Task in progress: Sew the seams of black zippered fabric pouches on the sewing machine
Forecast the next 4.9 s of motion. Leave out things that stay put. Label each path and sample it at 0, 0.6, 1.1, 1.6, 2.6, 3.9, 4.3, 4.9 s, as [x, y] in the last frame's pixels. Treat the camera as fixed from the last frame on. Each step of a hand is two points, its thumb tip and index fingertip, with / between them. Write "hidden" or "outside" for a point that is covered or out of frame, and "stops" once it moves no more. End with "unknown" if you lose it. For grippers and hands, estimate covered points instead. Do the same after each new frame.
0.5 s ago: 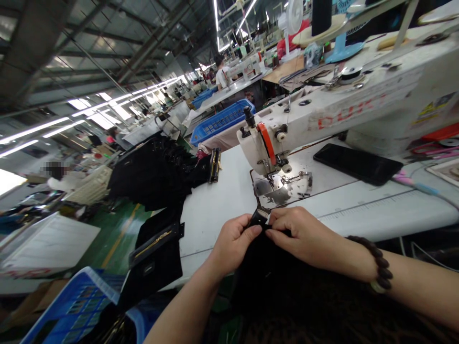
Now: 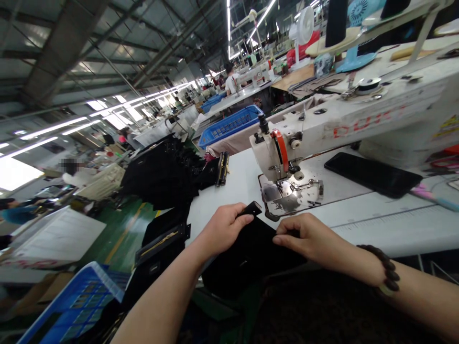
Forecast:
black zippered fabric pouch: [245, 256] [253, 239] [258, 231] [263, 211] [265, 209] [265, 209] [264, 205] [266, 203]
left hand: [252, 216]/[250, 224] [262, 204]/[260, 208] [272, 202]/[272, 205] [268, 185]/[267, 185] [274, 183]/[279, 182] [273, 181]/[276, 184] unknown
right hand: [275, 239]/[284, 247] [285, 221]/[269, 219] [284, 219]/[284, 223] [286, 197]/[282, 202] [292, 200]/[289, 208] [291, 200]/[288, 206] [290, 196]/[287, 202] [302, 198]/[292, 195]

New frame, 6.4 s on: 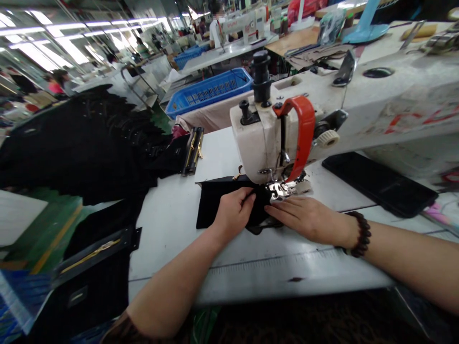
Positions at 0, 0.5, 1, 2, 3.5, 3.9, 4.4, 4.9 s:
black zippered fabric pouch: [231, 201] [233, 201] [235, 202] [235, 202] [232, 193] [233, 194] [233, 192] [231, 187]
left hand: [253, 196]/[258, 196] [271, 216]/[276, 212] [275, 220]/[278, 218] [276, 224]/[276, 217] [264, 206]/[270, 204] [267, 210]/[273, 205] [268, 214]/[273, 207] [264, 205]/[269, 201]
right hand: [284, 215]/[269, 212] [279, 221]/[280, 227] [285, 234]/[289, 233] [290, 233]/[289, 233] [282, 225]/[277, 215] [282, 228]/[276, 216] [277, 225]/[276, 215] [278, 218]/[273, 206]

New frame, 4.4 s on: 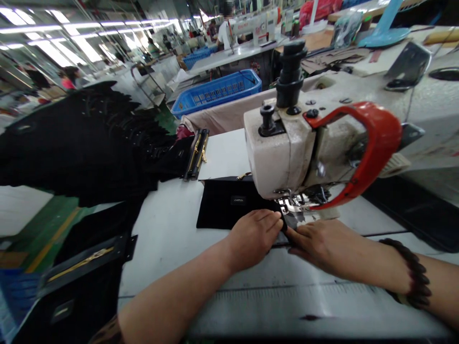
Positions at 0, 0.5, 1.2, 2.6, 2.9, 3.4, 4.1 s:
black zippered fabric pouch: [238, 203] [237, 197] [237, 198] [234, 191] [233, 190] [236, 190] [271, 271]
left hand: [278, 232]/[283, 224] [274, 221]/[278, 216] [279, 226]/[280, 222] [271, 216]/[275, 213] [268, 212]/[273, 210] [250, 197]/[249, 190] [278, 275]/[281, 241]
right hand: [288, 245]/[286, 233] [289, 237]/[283, 222] [292, 237]/[286, 227] [291, 233]/[281, 221] [292, 233]/[281, 220] [290, 234]/[283, 223] [295, 242]/[284, 231]

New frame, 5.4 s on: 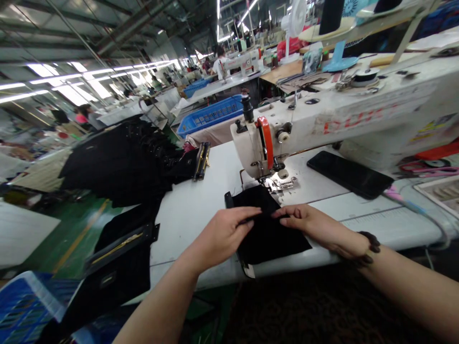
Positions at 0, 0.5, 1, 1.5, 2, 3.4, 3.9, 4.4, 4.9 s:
left hand: [252, 222]/[264, 215] [269, 213]/[271, 202] [268, 207]/[269, 193] [276, 212]/[270, 199] [272, 211]/[268, 197] [276, 254]/[287, 242] [278, 255]/[289, 244] [286, 262]/[290, 245] [288, 262]/[291, 244]
right hand: [276, 223]/[269, 220] [289, 226]/[278, 220] [277, 201]/[270, 195] [281, 205]/[271, 199] [279, 205]/[270, 198] [305, 261]/[310, 268] [306, 262]/[310, 267] [311, 272]/[305, 266] [316, 261]/[299, 251]

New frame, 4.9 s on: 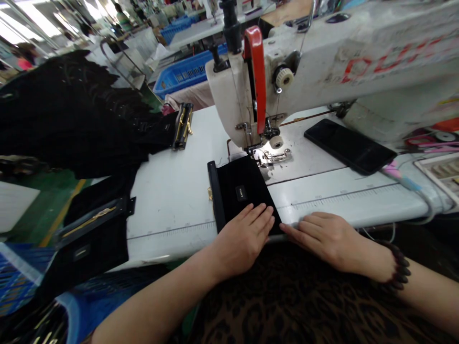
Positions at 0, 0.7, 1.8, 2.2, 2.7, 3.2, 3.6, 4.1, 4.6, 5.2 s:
black zippered fabric pouch: [244, 198] [245, 197] [238, 189] [235, 177] [231, 164] [228, 155] [226, 149] [224, 146] [221, 143] [220, 143]
left hand: [270, 238]/[275, 220] [273, 232]/[273, 224] [259, 230]/[267, 217] [253, 209]/[260, 202] [247, 189]/[255, 184] [245, 180]/[251, 173] [244, 175]/[250, 168] [243, 171]/[248, 167] [244, 165]/[248, 164] [244, 165]/[247, 163]
right hand: [299, 237]/[283, 227] [299, 236]/[285, 228] [283, 227]/[276, 233] [276, 210]/[269, 216] [265, 188]/[263, 194] [263, 176]/[261, 179] [263, 165]/[258, 171] [265, 163]/[256, 167] [265, 164]/[256, 169] [264, 169]/[257, 171]

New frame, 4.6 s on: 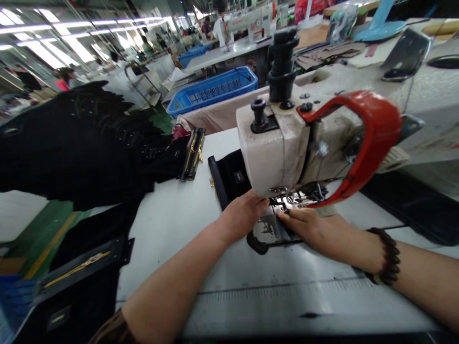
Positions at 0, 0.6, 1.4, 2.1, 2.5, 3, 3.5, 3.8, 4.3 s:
black zippered fabric pouch: [239, 180] [238, 179] [239, 242] [246, 249] [243, 242] [238, 216] [234, 211] stops
left hand: [266, 208]/[270, 205] [265, 207]/[269, 202] [274, 291]/[263, 234] [286, 281]/[293, 252] [281, 273]/[288, 250] [262, 234]/[274, 220] [264, 220]/[273, 209] [261, 214]/[273, 206] [268, 232]/[279, 222]
right hand: [296, 216]/[282, 217] [294, 219]/[283, 219] [296, 275]/[296, 243] [318, 272]/[308, 267] [310, 267]/[306, 269] [293, 227]/[289, 231] [285, 217]/[283, 201] [284, 209]/[279, 200] [310, 232]/[304, 226]

